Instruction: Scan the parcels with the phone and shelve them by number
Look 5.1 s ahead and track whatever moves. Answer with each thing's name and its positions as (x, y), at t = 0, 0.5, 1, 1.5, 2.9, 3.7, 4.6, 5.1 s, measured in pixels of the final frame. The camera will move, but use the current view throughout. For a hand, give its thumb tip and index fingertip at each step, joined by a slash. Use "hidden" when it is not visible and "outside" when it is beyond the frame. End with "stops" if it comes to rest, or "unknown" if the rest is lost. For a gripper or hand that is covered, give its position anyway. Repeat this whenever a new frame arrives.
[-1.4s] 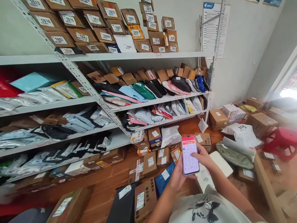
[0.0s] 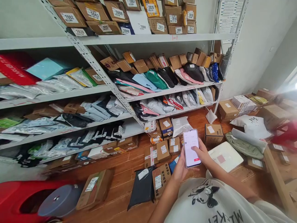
smartphone: (192, 148) (191, 148) (191, 149) (192, 149) (194, 149) (194, 147) (197, 146) (200, 147)
left hand: (186, 151)/(184, 142) (186, 150)/(185, 141) (187, 153)/(183, 142) (187, 157)/(185, 142) (190, 151)/(190, 145) (189, 149)/(189, 143) (191, 156)/(194, 148) (193, 158)/(197, 149)
right hand: (192, 147)/(192, 141) (196, 151)/(191, 145) (197, 155)/(190, 147) (193, 159)/(190, 145) unknown

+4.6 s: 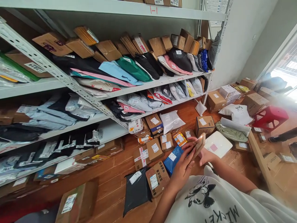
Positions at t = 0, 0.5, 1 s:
smartphone: (199, 147) (203, 149) (198, 153)
right hand: (202, 166)/(187, 141) (209, 153)/(192, 141) unknown

